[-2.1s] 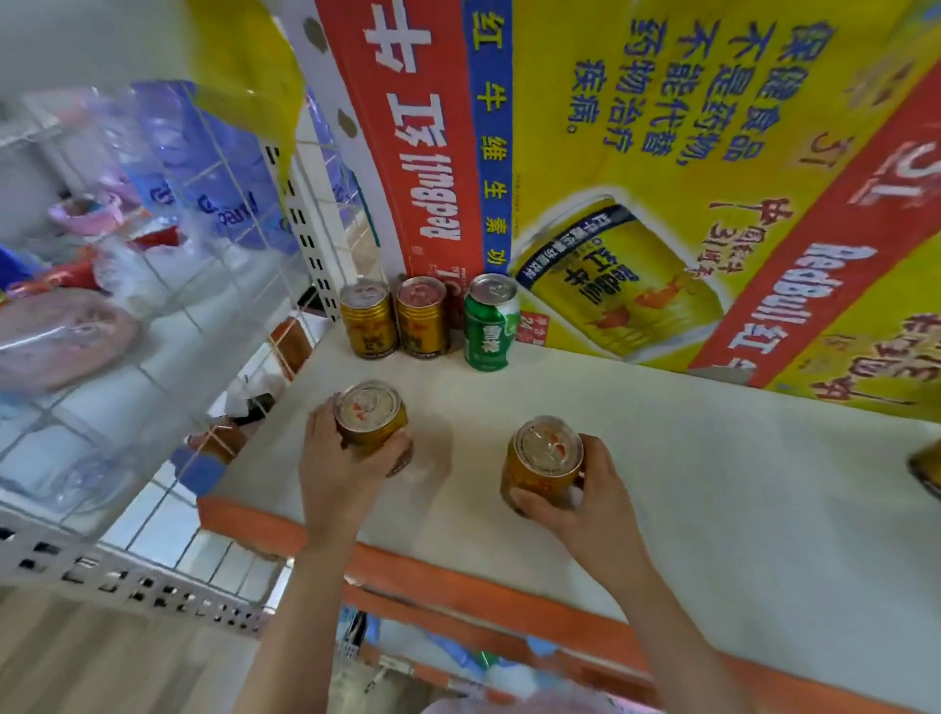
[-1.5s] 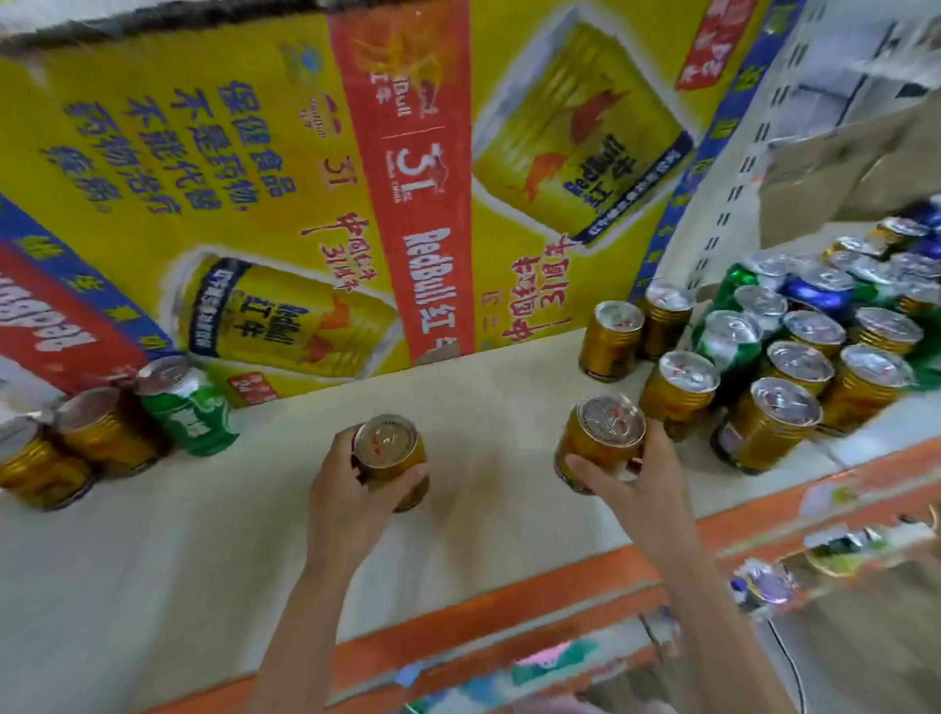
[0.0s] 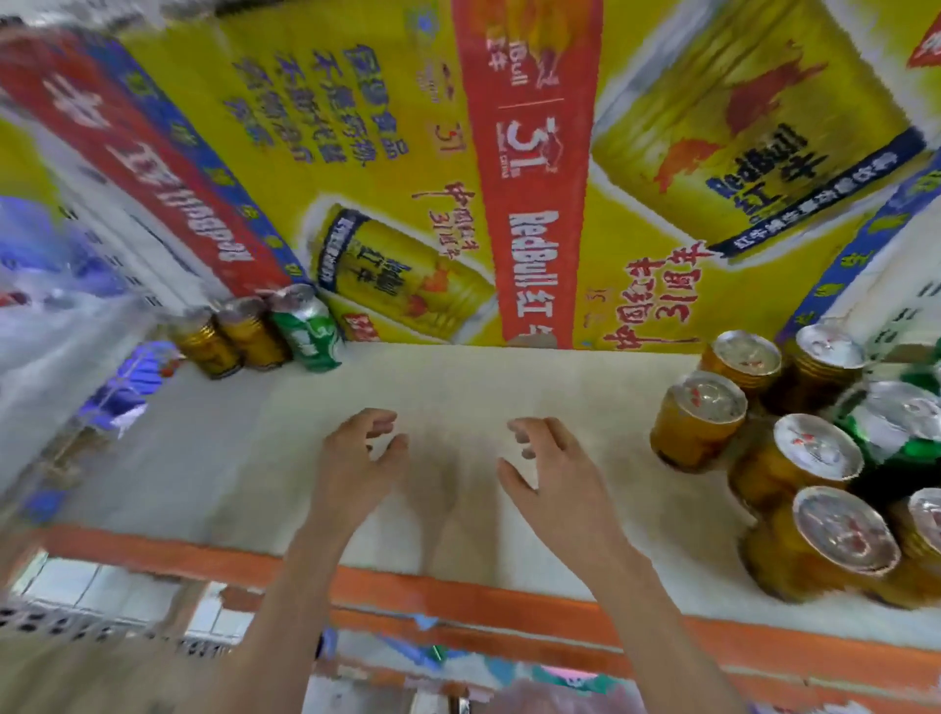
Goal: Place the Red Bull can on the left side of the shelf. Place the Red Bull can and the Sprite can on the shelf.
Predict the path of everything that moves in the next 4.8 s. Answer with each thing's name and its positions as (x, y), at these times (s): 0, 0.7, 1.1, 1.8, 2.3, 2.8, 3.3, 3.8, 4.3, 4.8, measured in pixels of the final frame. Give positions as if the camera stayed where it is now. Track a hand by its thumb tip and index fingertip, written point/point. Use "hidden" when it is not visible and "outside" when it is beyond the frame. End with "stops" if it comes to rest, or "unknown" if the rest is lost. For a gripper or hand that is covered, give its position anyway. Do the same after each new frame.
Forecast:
gold Red Bull can: (206, 342) (206, 342) (206, 342) (206, 342) (206, 342) (206, 342) (206, 342) (206, 342) (230, 355) (431, 450)
gold Red Bull can: (254, 333) (254, 333) (255, 324) (358, 386) (563, 408) (630, 396) (632, 387) stops
green Sprite can: (307, 327) (307, 327) (321, 334) (434, 428) (697, 509) (710, 485) (734, 498) stops
left hand: (402, 435)/(398, 416) (213, 360)/(168, 335) (269, 331)/(232, 304) (369, 403)/(350, 346) (578, 434)/(576, 365) (620, 420)/(623, 366) (389, 419)/(392, 398) (210, 384)/(177, 372) (250, 367)/(219, 344) (444, 498)/(429, 432)
right hand: (499, 458)/(507, 424) (312, 373)/(346, 333) (289, 357)/(337, 318) (383, 456)/(423, 414) (626, 518)/(705, 499) (670, 503)/(736, 540) (457, 451)/(454, 434) (323, 422)/(321, 406) (344, 438)/(343, 423) (495, 493)/(524, 465)

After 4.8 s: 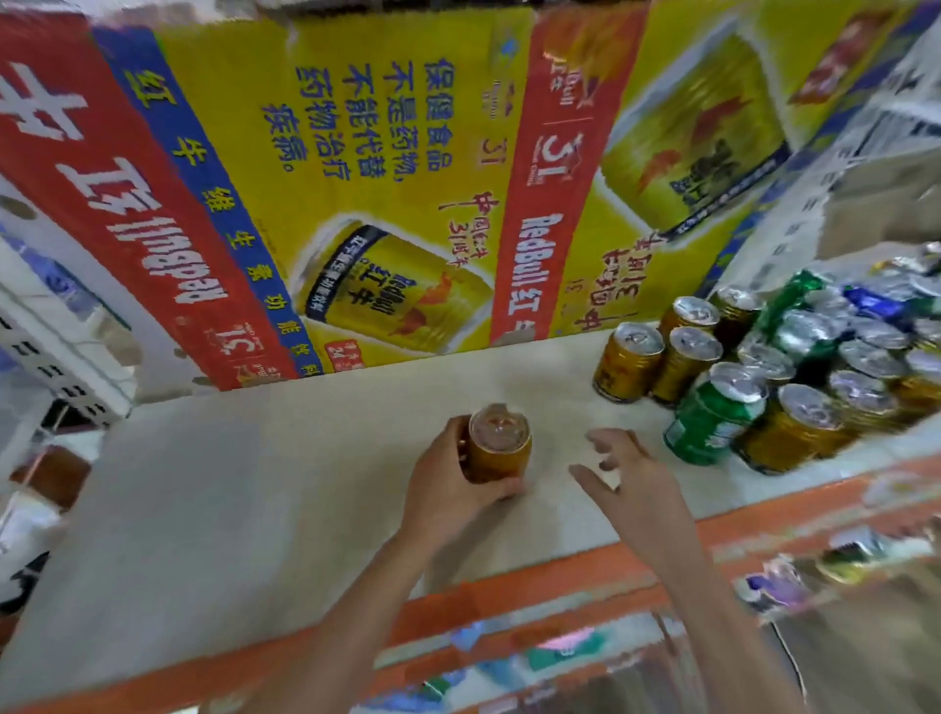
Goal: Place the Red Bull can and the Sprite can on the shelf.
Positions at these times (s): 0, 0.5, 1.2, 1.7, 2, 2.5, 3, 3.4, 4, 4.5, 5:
gold Red Bull can: (497, 446) (643, 405) (643, 400) (647, 400) (647, 400) (647, 400) (647, 400) (654, 404) (635, 404) (468, 398) (221, 400)
gold Red Bull can: (628, 361) (628, 361) (628, 361) (628, 361) (628, 361) (628, 361) (628, 361) (628, 361) (620, 351) (554, 370) (344, 388)
green Sprite can: (715, 414) (685, 410) (696, 410) (716, 412) stops
gold Red Bull can: (856, 409) (856, 409) (856, 409) (842, 406) (850, 412) (828, 414) (846, 408) stops
left hand: (528, 485)/(490, 430) (702, 442)/(640, 395) (677, 406)/(636, 374) (823, 385)/(788, 373) (917, 397)/(874, 384) (887, 408)/(870, 371) (838, 429)/(826, 410) (668, 405)/(628, 358) (675, 416)/(614, 387) (495, 397)/(455, 378) (253, 382)/(208, 380)
right hand: (572, 465)/(583, 434) (727, 402)/(737, 364) (743, 402)/(740, 376) (871, 398)/(846, 387) (940, 416)/(898, 408) outside/(940, 362) (922, 406)/(894, 381) (754, 362)/(726, 334) (623, 366)/(611, 310) (551, 386)/(528, 325) (324, 403)/(333, 352)

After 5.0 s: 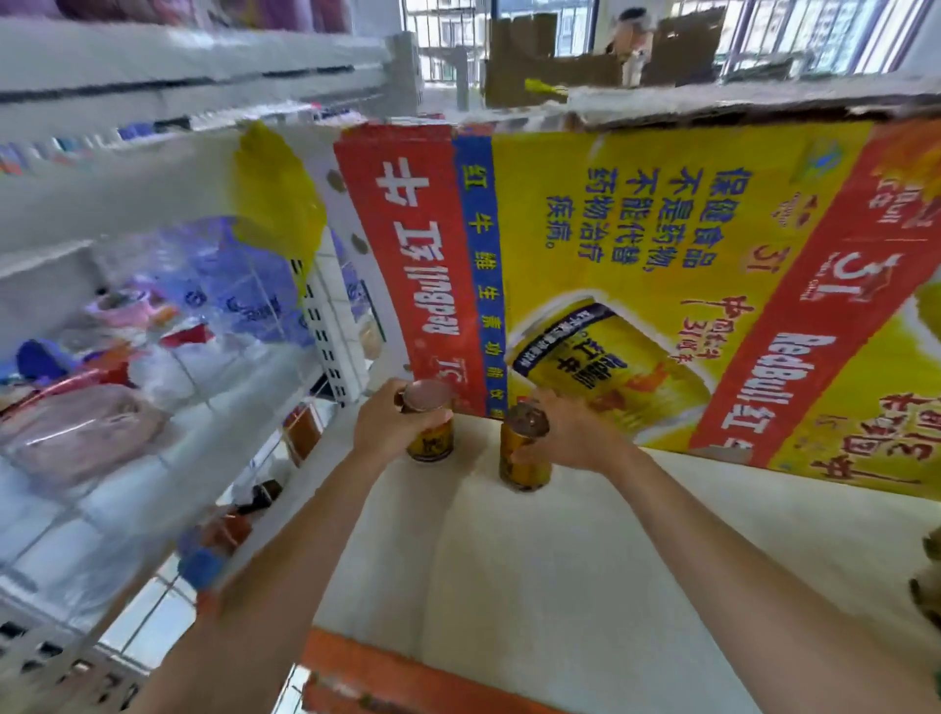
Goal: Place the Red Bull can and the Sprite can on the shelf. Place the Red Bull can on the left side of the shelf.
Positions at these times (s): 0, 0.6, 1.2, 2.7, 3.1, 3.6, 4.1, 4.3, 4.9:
gold Red Bull can: outside outside outside outside outside outside outside outside (658, 499)
gold Red Bull can: outside outside outside outside outside outside outside outside (890, 593)
gold Red Bull can: (428, 418) (441, 409) (440, 409) (442, 397) stops
gold Red Bull can: (526, 445) (492, 420) (492, 418) (495, 411) stops
left hand: (456, 412)/(424, 398) (461, 414)/(440, 381) (459, 411)/(433, 378) (608, 515)/(603, 491) (849, 594)/(851, 563) outside outside outside (684, 513)/(648, 444)
right hand: (508, 454)/(528, 408) (478, 430)/(499, 384) (471, 425)/(515, 378) (865, 650)/(874, 621) outside outside outside outside (858, 595)/outside

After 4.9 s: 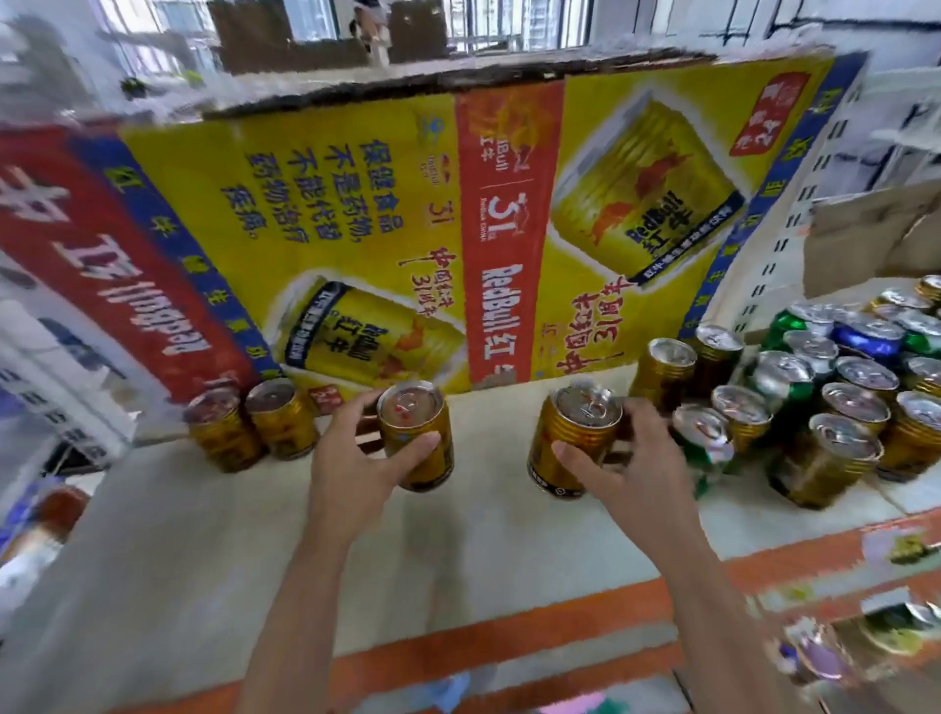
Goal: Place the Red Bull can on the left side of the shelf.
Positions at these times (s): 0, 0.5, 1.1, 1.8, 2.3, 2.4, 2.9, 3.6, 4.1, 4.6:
gold Red Bull can: (416, 434) (201, 503) (207, 472) (202, 486) (203, 481) (200, 484) (198, 479) (200, 473) stops
gold Red Bull can: (573, 437) (331, 499) (299, 464) (278, 460) (278, 470) (278, 471) (277, 463) (272, 462) stops
left hand: (435, 437)/(398, 392) (224, 498)/(175, 480) (234, 463)/(173, 439) (216, 469)/(166, 449) (229, 462)/(166, 440) (221, 461)/(179, 438) (199, 473)/(185, 436) (193, 469)/(180, 433) (185, 510)/(173, 485) (298, 527)/(299, 507)
right hand: (552, 447)/(599, 402) (322, 526)/(337, 462) (282, 497)/(329, 449) (259, 485)/(288, 422) (266, 491)/(290, 432) (266, 493)/(296, 437) (262, 485)/(296, 436) (249, 485)/(300, 422) (306, 496)/(323, 471) (483, 531)/(485, 497)

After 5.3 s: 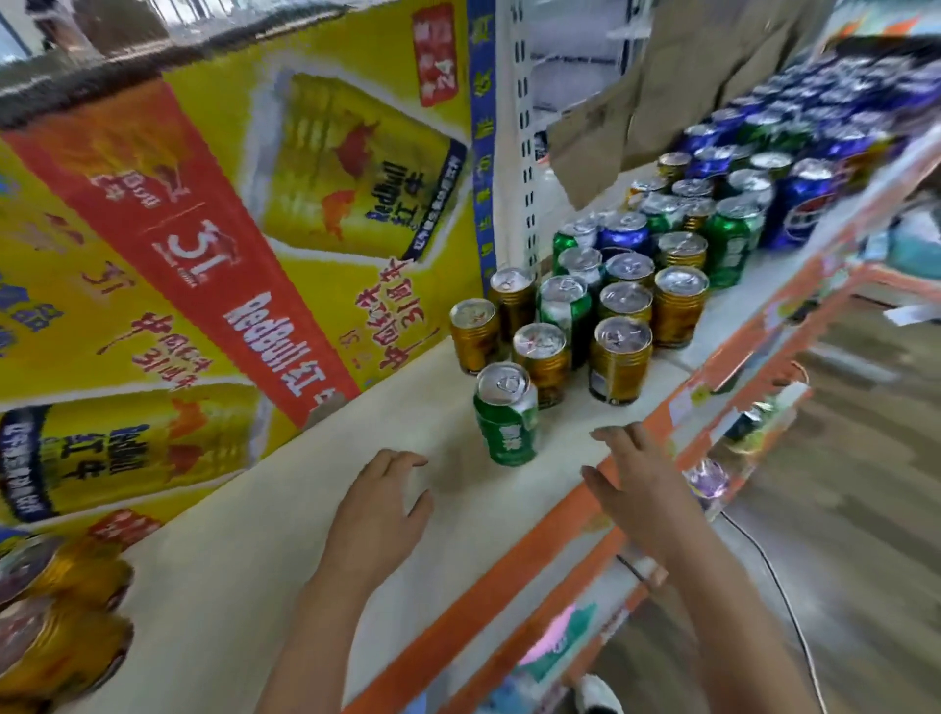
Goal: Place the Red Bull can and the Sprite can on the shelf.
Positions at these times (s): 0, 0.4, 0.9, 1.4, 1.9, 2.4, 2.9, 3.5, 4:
gold Red Bull can: (475, 334) (475, 334) (469, 337) (385, 446) (159, 655) outside outside outside outside
gold Red Bull can: (620, 358) (620, 358) (617, 355) (535, 436) (287, 580) (77, 704) outside outside outside
left hand: (429, 480)/(426, 447) (466, 379)/(454, 354) (499, 341)/(462, 320) (415, 453)/(366, 420) (195, 653)/(116, 637) outside outside outside outside
right hand: (584, 464)/(593, 425) (623, 385)/(650, 351) (590, 373)/(627, 338) (500, 456)/(529, 391) (265, 635)/(276, 533) outside/(70, 648) outside/(51, 641) outside/(32, 661) outside/(38, 656)

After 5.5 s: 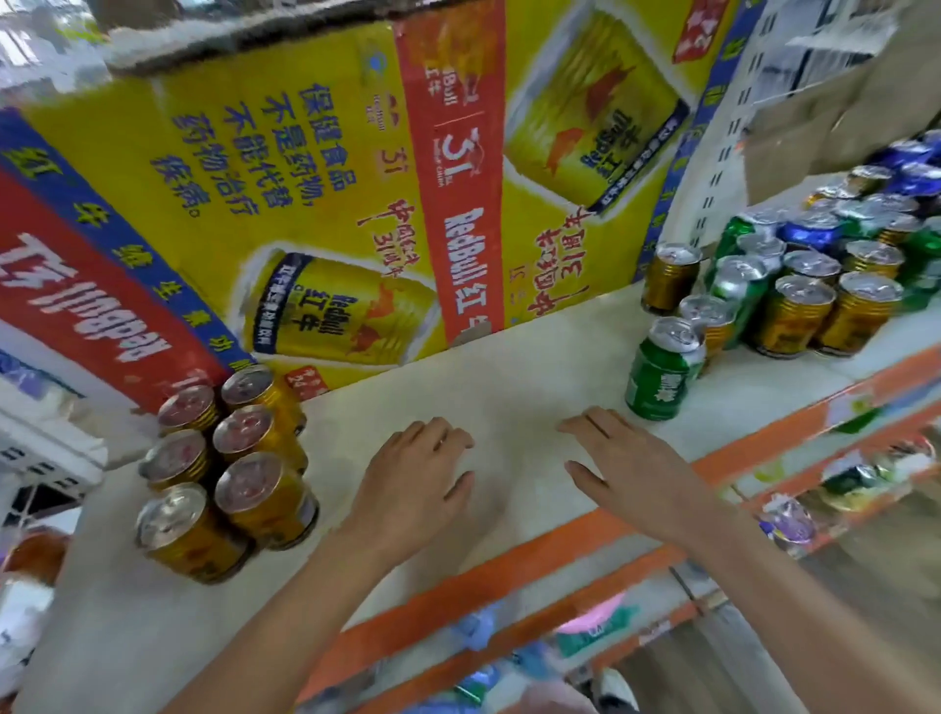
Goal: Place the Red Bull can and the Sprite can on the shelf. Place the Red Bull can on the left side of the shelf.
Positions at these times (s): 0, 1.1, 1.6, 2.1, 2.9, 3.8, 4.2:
gold Red Bull can: (704, 327) (701, 338) (708, 323) (610, 261) (308, 552) (171, 617) (175, 619)
gold Red Bull can: (794, 315) (823, 295) (827, 296) (722, 230) (365, 511) (222, 596) (216, 601)
left hand: (469, 480)/(464, 467) (740, 323)/(701, 287) (748, 323)/(712, 285) (652, 278)/(616, 205) (340, 550)/(274, 499) (188, 608)/(129, 574) (170, 626)/(144, 562)
right hand: (574, 486)/(568, 449) (791, 302)/(810, 271) (779, 309)/(816, 256) (675, 264)/(703, 184) (357, 545)/(339, 460) (226, 605)/(220, 515) (207, 611)/(241, 504)

